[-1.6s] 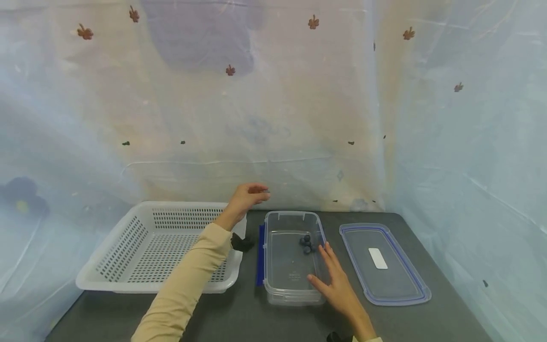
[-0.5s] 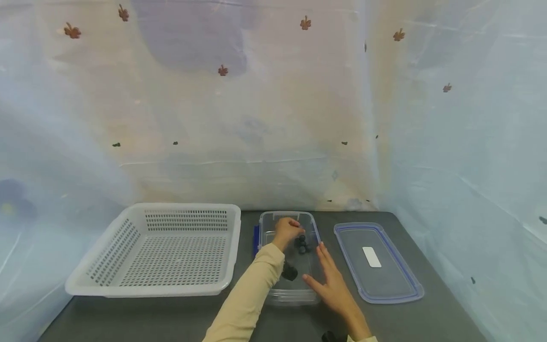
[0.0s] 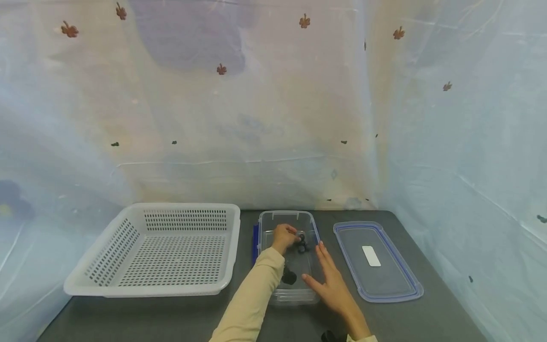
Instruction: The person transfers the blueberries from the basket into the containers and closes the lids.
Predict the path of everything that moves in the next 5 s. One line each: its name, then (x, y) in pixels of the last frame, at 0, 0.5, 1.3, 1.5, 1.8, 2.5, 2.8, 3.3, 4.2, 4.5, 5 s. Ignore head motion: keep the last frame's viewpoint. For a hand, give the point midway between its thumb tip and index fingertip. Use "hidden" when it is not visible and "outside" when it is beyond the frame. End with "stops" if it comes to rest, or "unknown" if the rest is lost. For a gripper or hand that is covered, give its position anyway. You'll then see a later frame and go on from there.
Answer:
clear plastic lid with blue rim: (377, 260) (377, 260) (377, 260) (377, 260) (377, 260) (377, 260) (377, 260) (377, 260) (379, 261) (380, 257) (381, 247)
left hand: (296, 238) (297, 241) (296, 234) (299, 222) (309, 211) (351, 230) (353, 248) (353, 262) (356, 274) (356, 271) (352, 256)
right hand: (307, 261) (307, 261) (313, 255) (320, 247) (339, 235) (399, 227) (405, 239) (409, 262) (408, 273) (415, 269) (418, 257)

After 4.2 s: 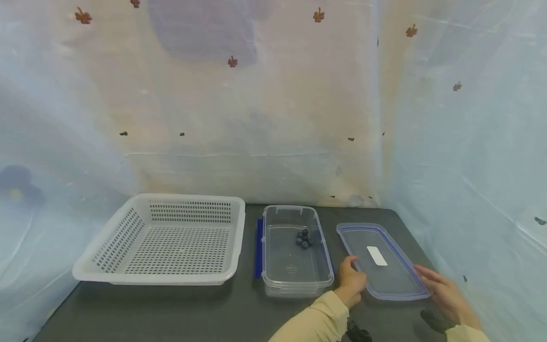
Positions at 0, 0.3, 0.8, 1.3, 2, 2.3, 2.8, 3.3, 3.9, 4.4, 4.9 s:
clear plastic lid with blue rim: (383, 259) (385, 256) (387, 245) (362, 232) (314, 220) (303, 209) (304, 192) (296, 233) (296, 236) (296, 241) (295, 242)
left hand: (359, 272) (359, 269) (356, 253) (326, 235) (276, 216) (264, 209) (258, 200) (259, 217) (266, 218) (268, 222) (265, 223)
right hand: (412, 273) (418, 269) (423, 257) (398, 240) (349, 225) (333, 222) (328, 216) (322, 221) (317, 226) (315, 227) (314, 230)

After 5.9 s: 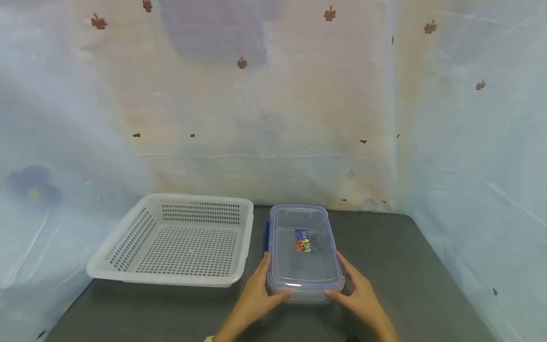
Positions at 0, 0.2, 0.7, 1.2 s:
left hand: (276, 272) (277, 269) (276, 272) (266, 266)

